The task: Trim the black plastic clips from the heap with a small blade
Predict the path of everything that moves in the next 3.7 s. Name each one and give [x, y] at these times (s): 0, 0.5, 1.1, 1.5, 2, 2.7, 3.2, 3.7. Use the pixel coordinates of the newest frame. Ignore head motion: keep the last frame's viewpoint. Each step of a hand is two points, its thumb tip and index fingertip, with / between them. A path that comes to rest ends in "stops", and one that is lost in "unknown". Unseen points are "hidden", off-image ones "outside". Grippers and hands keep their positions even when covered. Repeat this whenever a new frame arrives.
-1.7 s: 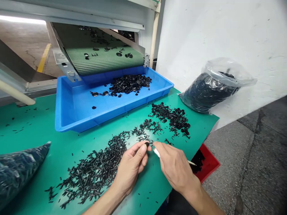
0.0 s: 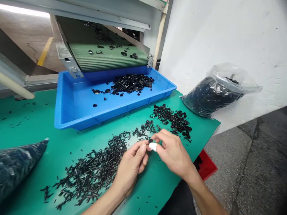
small white-handled blade: [173, 141] [156, 154] [153, 158] [157, 140] [180, 131] [169, 143] [158, 153] [154, 159]
black plastic clip: [150, 142] [148, 148] [148, 149] [147, 148] hidden hidden hidden hidden
left hand: [146, 143]/[150, 143] [148, 145]/[150, 146] [150, 149]/[149, 147] [147, 145]/[149, 146] [142, 141]/[147, 150] [151, 148]/[151, 146] [151, 148]/[152, 145] [152, 149]/[151, 147]
right hand: [157, 142]/[152, 141] [162, 156]/[152, 148] [157, 155]/[152, 158] [165, 143]/[160, 149] [158, 123]/[151, 124] [161, 149]/[147, 144] [165, 157]/[157, 154] [158, 155]/[153, 161]

